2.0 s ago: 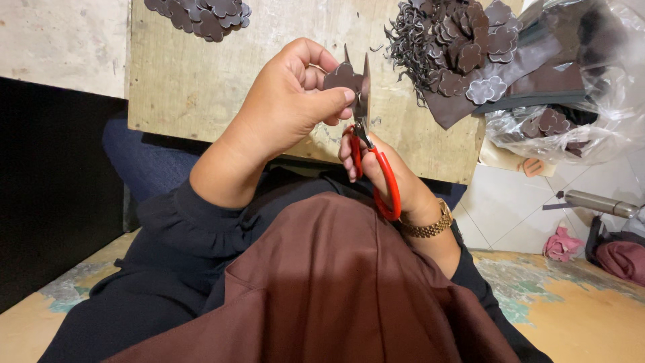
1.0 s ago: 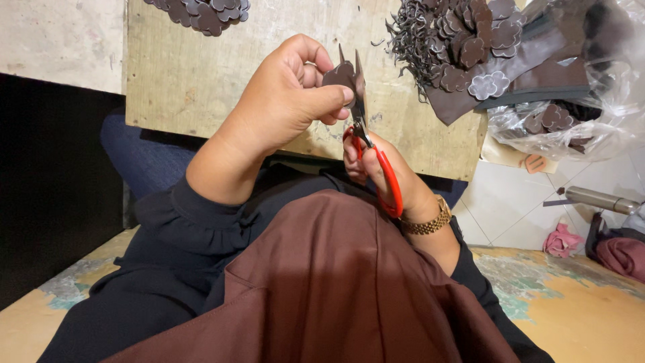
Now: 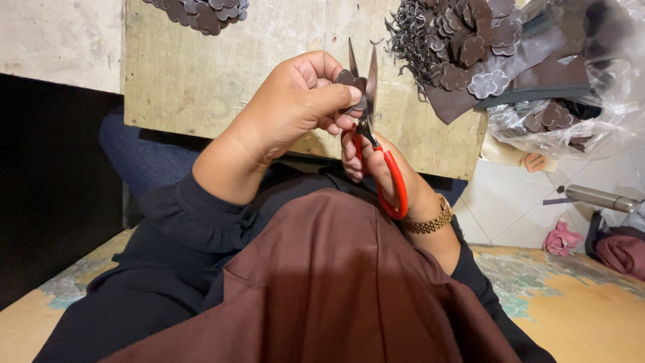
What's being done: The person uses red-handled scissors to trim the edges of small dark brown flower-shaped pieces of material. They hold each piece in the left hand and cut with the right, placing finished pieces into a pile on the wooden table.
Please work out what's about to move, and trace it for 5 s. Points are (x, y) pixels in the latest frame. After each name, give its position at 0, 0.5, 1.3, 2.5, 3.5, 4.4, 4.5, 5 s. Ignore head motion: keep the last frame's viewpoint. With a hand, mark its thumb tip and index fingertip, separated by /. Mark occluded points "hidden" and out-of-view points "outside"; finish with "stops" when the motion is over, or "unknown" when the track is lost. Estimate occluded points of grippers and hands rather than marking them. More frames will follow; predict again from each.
dark brown flower-shaped piece: (352, 90) (353, 89) (350, 87) (346, 89) (356, 97) (366, 96) (366, 95) (360, 89)
left hand: (354, 91)/(349, 86) (353, 86)/(353, 85) (354, 90)/(352, 84) (353, 98)/(344, 80) (359, 100)/(352, 93) (368, 97)/(357, 99) (367, 96)/(358, 98) (361, 90)/(355, 86)
right hand: (378, 150)/(347, 154) (379, 159)/(341, 146) (371, 147)/(344, 150) (376, 163)/(336, 133) (382, 160)/(337, 139) (379, 140)/(350, 146) (377, 141)/(351, 147) (379, 140)/(359, 151)

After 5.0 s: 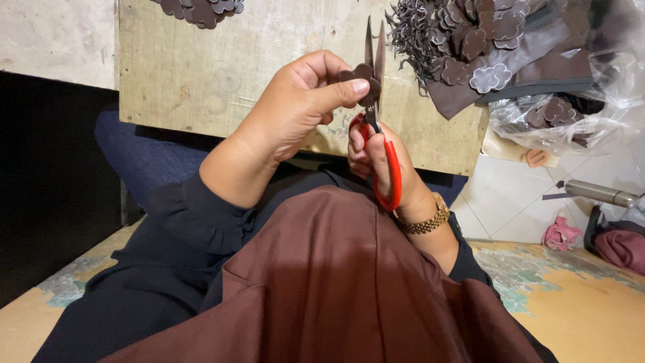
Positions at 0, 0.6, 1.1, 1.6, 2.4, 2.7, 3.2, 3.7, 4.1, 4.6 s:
dark brown flower-shaped piece: (360, 85) (338, 69) (336, 63) (337, 66) (349, 74) (352, 74) (360, 72) (357, 75) (351, 75) (341, 73)
left hand: (361, 86)/(355, 82) (343, 74)/(344, 72) (340, 72)/(344, 67) (340, 72)/(339, 74) (349, 79)/(352, 79) (353, 80)/(354, 80) (321, 58)/(352, 63) (358, 73)/(357, 83) (356, 73)/(354, 79) (348, 70)/(347, 75)
right hand: (379, 138)/(359, 148) (371, 141)/(346, 146) (369, 142)/(341, 143) (371, 143)/(340, 145) (373, 138)/(340, 144) (374, 136)/(341, 139) (382, 132)/(353, 143) (374, 136)/(347, 141) (377, 134)/(354, 146) (372, 140)/(355, 152)

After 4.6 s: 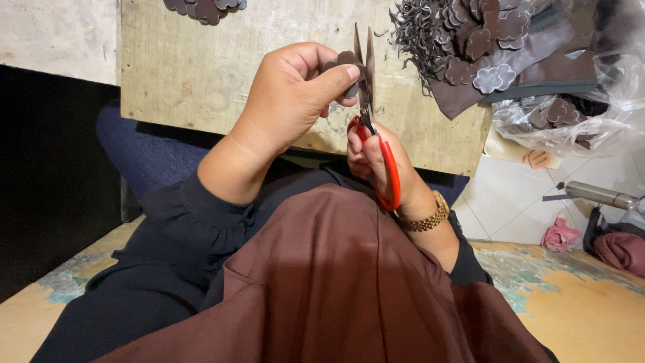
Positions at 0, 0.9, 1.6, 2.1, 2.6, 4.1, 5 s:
dark brown flower-shaped piece: (345, 73) (339, 61) (339, 63) (341, 64) (339, 63) (348, 79) (358, 89)
left hand: (351, 70)/(350, 75) (347, 68)/(345, 62) (347, 73)/(342, 61) (347, 78)/(338, 44) (345, 75)/(329, 44) (351, 84)/(341, 72) (359, 91)/(358, 85)
right hand: (375, 140)/(358, 152) (369, 135)/(352, 151) (370, 139)/(354, 153) (365, 140)/(346, 153) (369, 139)/(351, 152) (368, 144)/(343, 150) (383, 144)/(345, 149)

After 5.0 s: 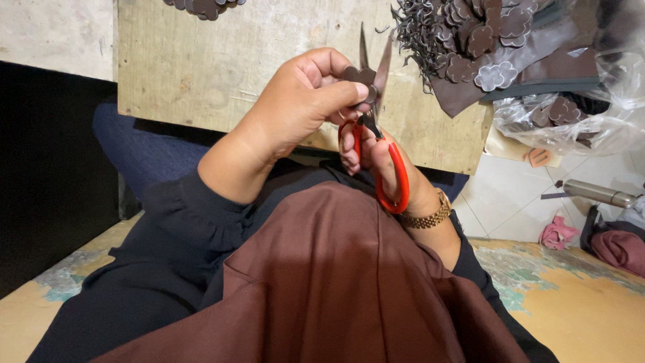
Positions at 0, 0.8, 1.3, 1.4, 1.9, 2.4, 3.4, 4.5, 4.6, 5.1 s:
red-handled scissors: (369, 121) (371, 117) (370, 115) (369, 116) (367, 118) (363, 120) (362, 119) (374, 113) (382, 107) (403, 93)
dark brown flower-shaped piece: (359, 86) (364, 86) (362, 84) (360, 83) (350, 80) (341, 77) (334, 60) (342, 66) (346, 64) (359, 50)
left hand: (361, 88)/(359, 82) (361, 83)/(355, 76) (359, 79)/(351, 77) (356, 80)/(350, 75) (349, 74)/(353, 69) (346, 66)/(345, 66) (342, 68)/(335, 49) (332, 68)/(336, 44) (328, 65)/(338, 38) (344, 64)/(358, 22)
right hand: (384, 142)/(345, 147) (380, 136)/(348, 135) (380, 136)/(356, 143) (380, 138)/(357, 145) (376, 139)/(358, 149) (369, 140)/(357, 151) (367, 137)/(353, 152) (380, 131)/(356, 140) (384, 125)/(359, 134) (417, 97)/(373, 113)

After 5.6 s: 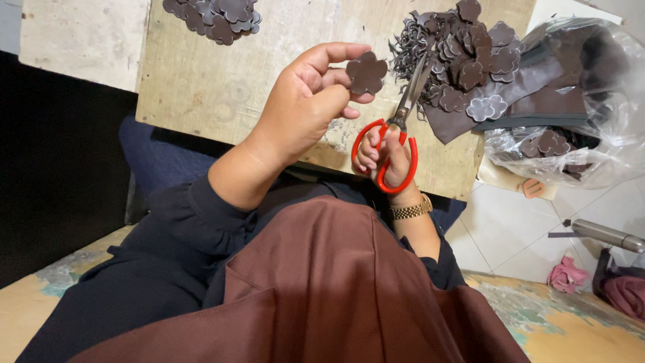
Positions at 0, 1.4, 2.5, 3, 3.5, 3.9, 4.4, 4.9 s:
red-handled scissors: (400, 117) (400, 116) (400, 116) (398, 120) (371, 135) (357, 146) stops
dark brown flower-shaped piece: (366, 74) (299, 112) (330, 93) (343, 100) (339, 89) (340, 92) (344, 96) (344, 97)
left hand: (347, 89)/(366, 50) (264, 23)/(357, 66) (319, 95)/(346, 78) (341, 101)/(340, 96) (338, 100)/(339, 78) (340, 104)/(332, 73) (343, 111)/(328, 80) (342, 111)/(326, 83)
right hand: (399, 114)/(371, 132) (393, 111)/(372, 128) (392, 109)/(370, 127) (385, 113)/(369, 128) (361, 165)/(344, 155) (360, 182)/(336, 148) (353, 185)/(336, 147) (362, 175)/(340, 166)

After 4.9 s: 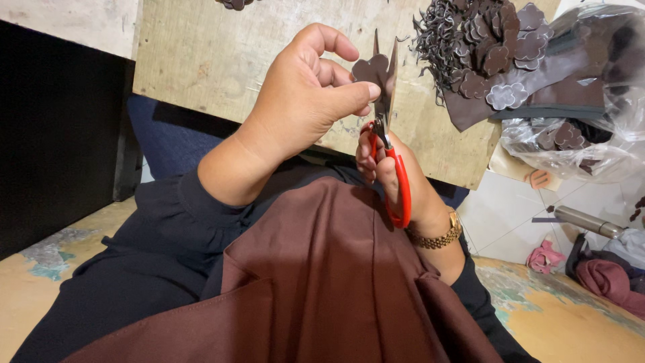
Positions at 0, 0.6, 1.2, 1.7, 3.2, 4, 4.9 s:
red-handled scissors: (382, 130) (383, 132) (388, 131) (388, 129) (409, 109) (440, 109) (465, 116)
dark brown flower-shaped piece: (372, 76) (373, 90) (381, 102) (385, 100) (363, 84) hidden hidden
left hand: (370, 91)/(353, 58) (374, 98)/(372, 92) (383, 104)/(376, 105) (387, 101)/(376, 103) (368, 92)/(371, 76) outside (419, 108)/(414, 16)
right hand: (391, 163)/(359, 150) (397, 169)/(352, 145) (405, 167)/(358, 155) (393, 148)/(366, 153) (410, 119)/(385, 132) (443, 98)/(409, 111) (467, 93)/(433, 104)

